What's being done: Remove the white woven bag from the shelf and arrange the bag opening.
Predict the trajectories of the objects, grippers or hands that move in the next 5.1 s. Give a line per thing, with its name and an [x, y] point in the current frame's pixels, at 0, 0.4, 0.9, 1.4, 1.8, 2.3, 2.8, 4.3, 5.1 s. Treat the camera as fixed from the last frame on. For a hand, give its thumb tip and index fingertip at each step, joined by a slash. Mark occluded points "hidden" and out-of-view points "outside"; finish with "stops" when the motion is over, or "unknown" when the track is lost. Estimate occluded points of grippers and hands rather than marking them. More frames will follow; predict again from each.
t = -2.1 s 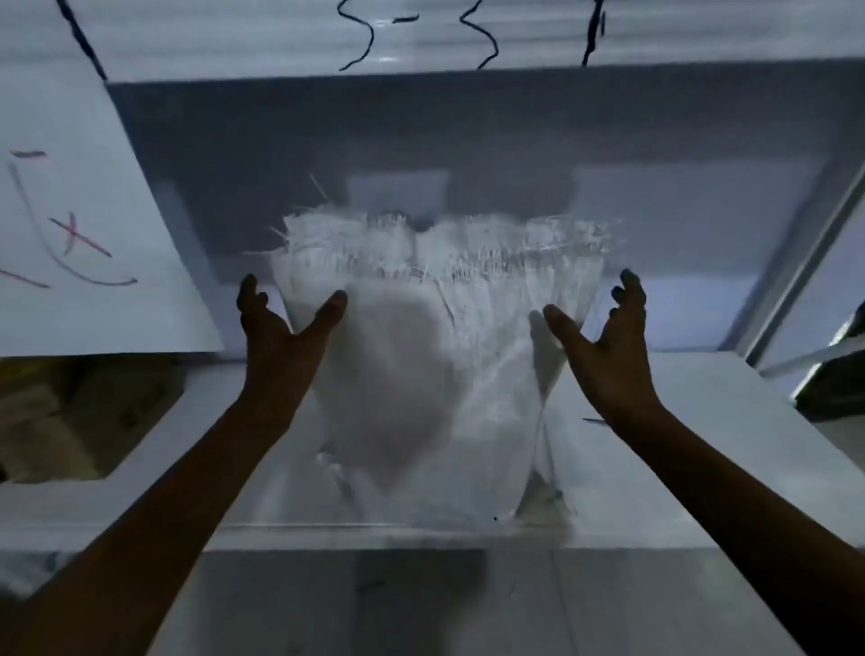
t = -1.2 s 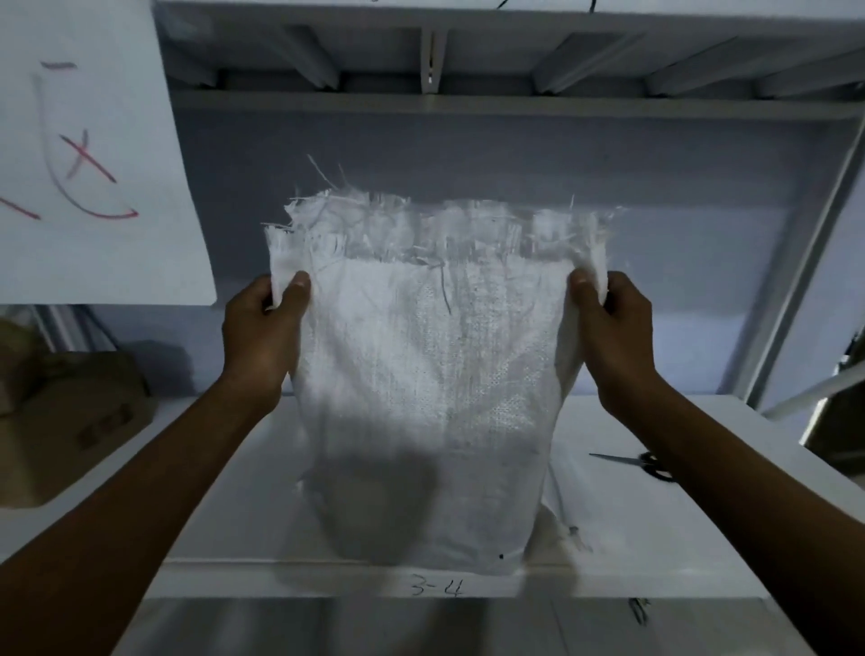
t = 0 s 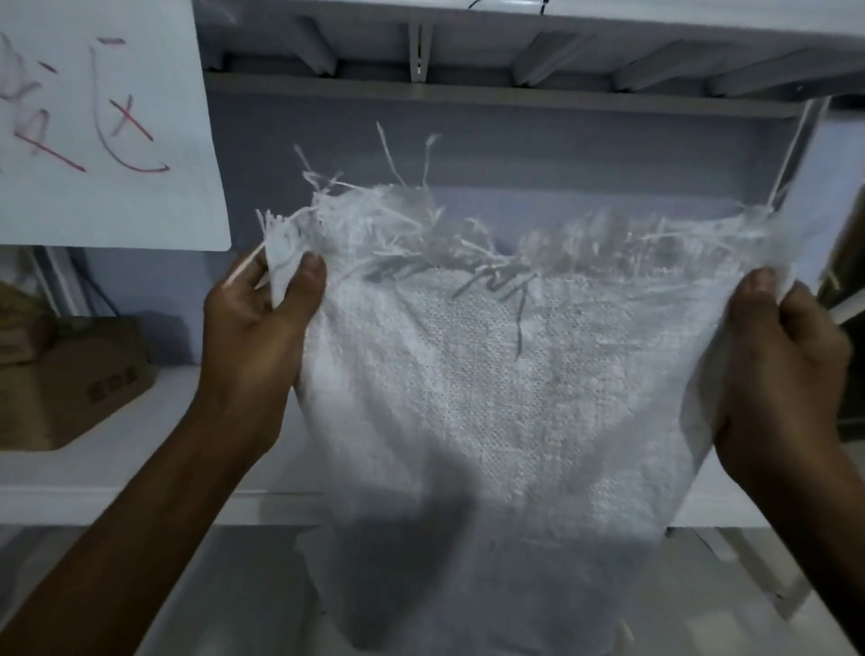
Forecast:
white woven bag: [507, 440] [573, 487] [534, 644] outside outside outside outside outside outside
left hand: [317, 256]/[321, 235] [335, 272]/[348, 252] [345, 462]/[344, 482] [329, 498]/[345, 507] [321, 524]/[336, 527] [340, 512]/[361, 498] [406, 548]/[395, 543] [483, 652]/[426, 542] [449, 591]/[462, 589]

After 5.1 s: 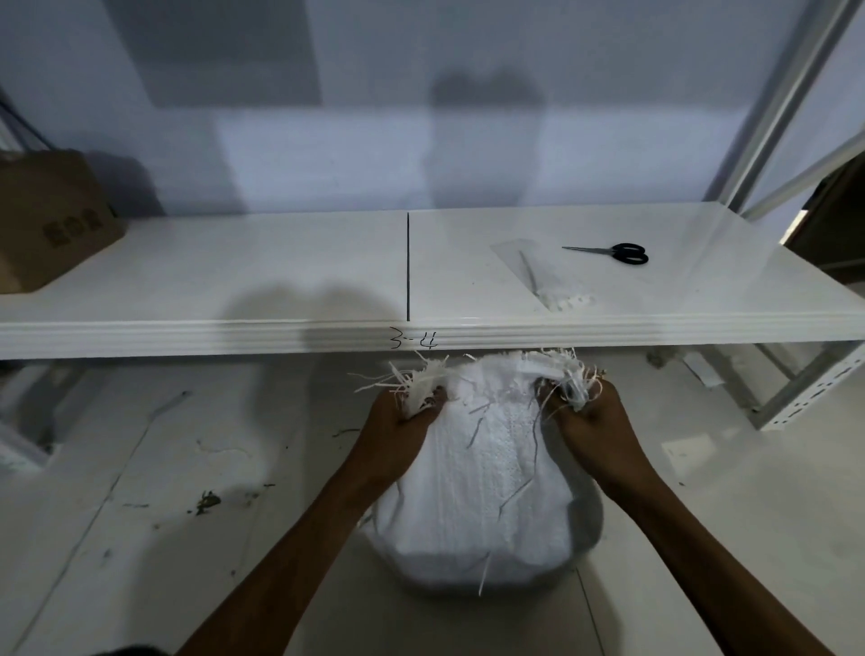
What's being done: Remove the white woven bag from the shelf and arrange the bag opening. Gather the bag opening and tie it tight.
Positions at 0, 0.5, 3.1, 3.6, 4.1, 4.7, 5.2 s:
white woven bag: [482, 480] [474, 494] hidden [476, 530] [477, 531] [459, 524] [447, 522]
right hand: [540, 382]/[528, 387] [516, 388]/[497, 371] unknown

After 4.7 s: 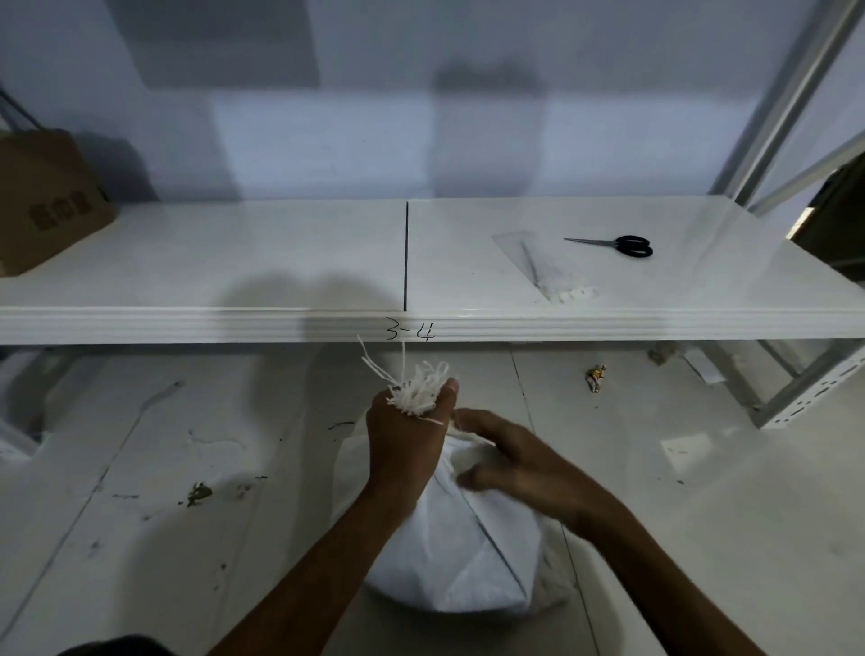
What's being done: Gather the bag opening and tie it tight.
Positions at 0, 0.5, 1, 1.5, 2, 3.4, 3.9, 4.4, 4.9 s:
white woven bag: [453, 521] [440, 519] [454, 513] [459, 508] [444, 499] [441, 515] [442, 534] stops
white zip tie: hidden hidden hidden hidden hidden [599, 343] [479, 415] [480, 430] [478, 434]
left hand: [452, 381]/[439, 384] [437, 376]/[421, 386] [452, 385]/[443, 395] [459, 382]/[446, 403] [458, 384]/[438, 398] [450, 377]/[437, 404] [464, 388]/[453, 416] [468, 399]/[460, 409] [465, 396]/[461, 385]
right hand: [450, 481]/[443, 412] [464, 440]/[445, 426] [497, 395]/[488, 394] [568, 294]/[574, 299] [562, 295]/[563, 302] [633, 384]/[612, 401] [490, 422]/[484, 422] [498, 415]/[494, 406] [497, 418]/[492, 406]

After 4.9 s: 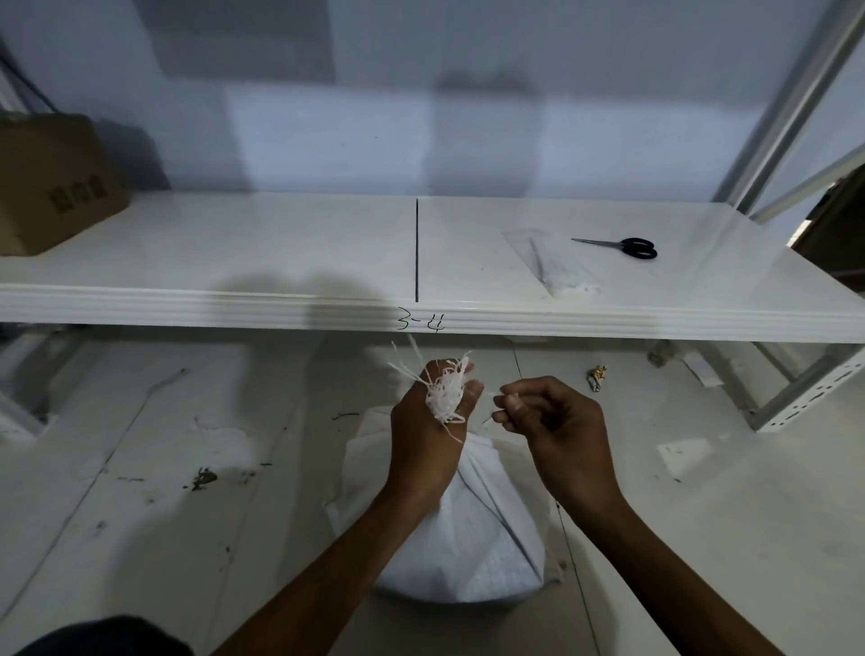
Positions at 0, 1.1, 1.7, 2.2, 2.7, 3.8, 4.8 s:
white woven bag: [457, 517] [448, 513] [440, 519] [442, 518] [451, 522] [467, 541] [471, 527]
white zip tie: [489, 419] [463, 432] [460, 454] [447, 455] hidden hidden hidden
left hand: [478, 382]/[474, 371] [448, 361]/[455, 386] [444, 369]/[449, 383] [445, 361]/[451, 390] [460, 362]/[473, 388] [429, 352]/[469, 369] [472, 386]/[478, 395]
right hand: [508, 404]/[503, 393] [469, 442]/[465, 442] [466, 468]/[457, 468] [445, 456]/[444, 450] [431, 461]/[450, 408] [447, 429]/[452, 410] [469, 419]/[466, 437]

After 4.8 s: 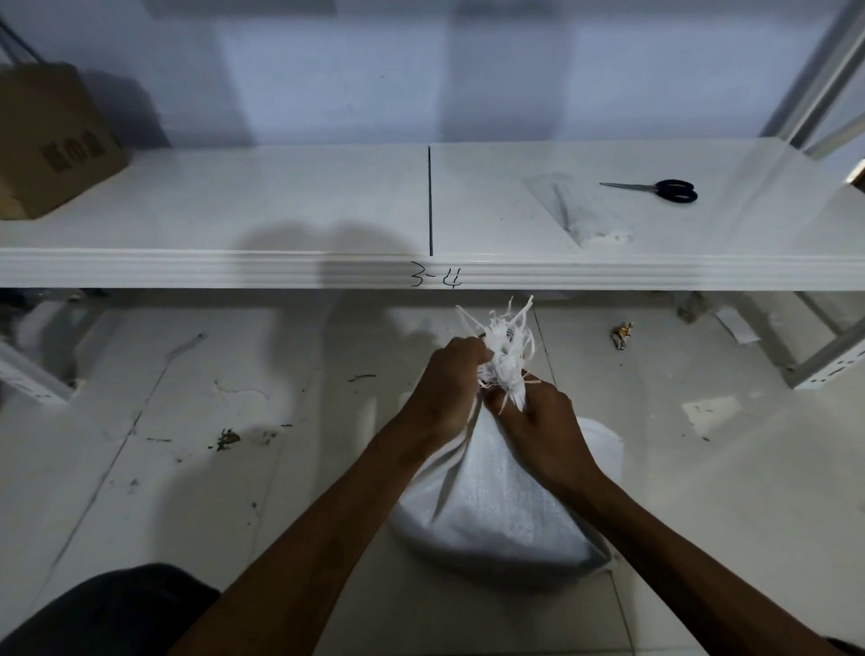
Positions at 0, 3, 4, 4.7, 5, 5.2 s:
white woven bag: [493, 487] [492, 518] [502, 493] [508, 498] [477, 539] [480, 539]
white zip tie: hidden hidden [516, 370] [537, 377] [531, 402] [535, 405]
left hand: [493, 343]/[498, 353] [505, 375]/[525, 365] [503, 366]/[490, 374] [506, 379]/[538, 358] [530, 395]/[541, 385] [539, 405]/[537, 391]
right hand: [490, 378]/[487, 396] [502, 432]/[488, 427] [524, 363]/[519, 354] [540, 377]/[521, 359] [535, 422]/[479, 378] [543, 430]/[484, 387]

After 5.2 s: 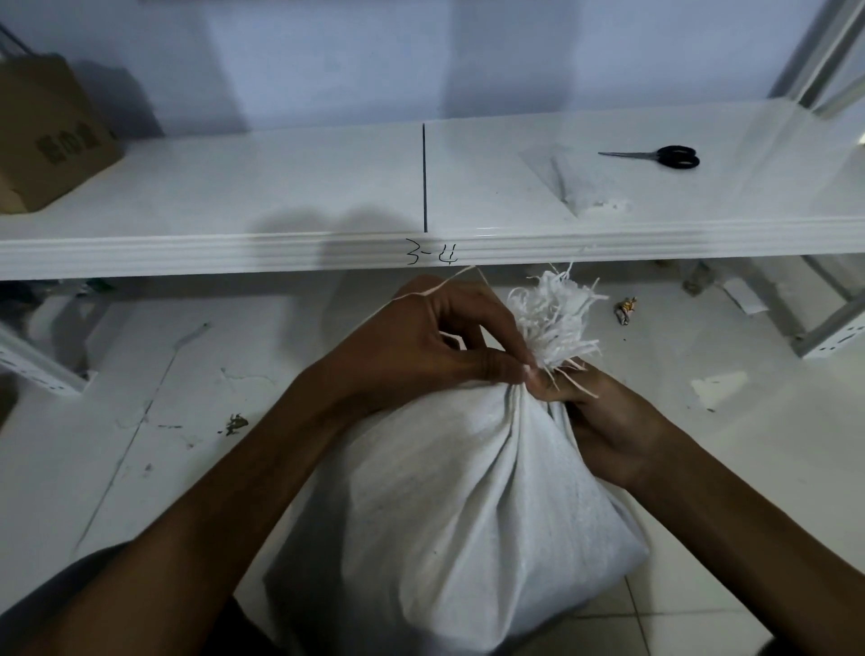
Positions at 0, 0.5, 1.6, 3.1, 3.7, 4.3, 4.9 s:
white woven bag: [473, 500] [472, 494] [492, 482] [494, 467] [491, 453] [499, 456] [489, 468]
white zip tie: [526, 369] [517, 340] [509, 357] [511, 339] [507, 322] [510, 324] [510, 342]
left hand: [529, 369]/[528, 355] [512, 344]/[504, 342] [504, 363]/[500, 352] [516, 342]/[508, 332] [506, 313]/[505, 318] [508, 318]/[507, 323] [510, 312]/[510, 324]
right hand: [531, 391]/[477, 356] [528, 366]/[479, 342] [505, 363]/[492, 330] [518, 336]/[520, 323] [529, 327]/[502, 321] [519, 330]/[504, 325] [518, 345]/[496, 326]

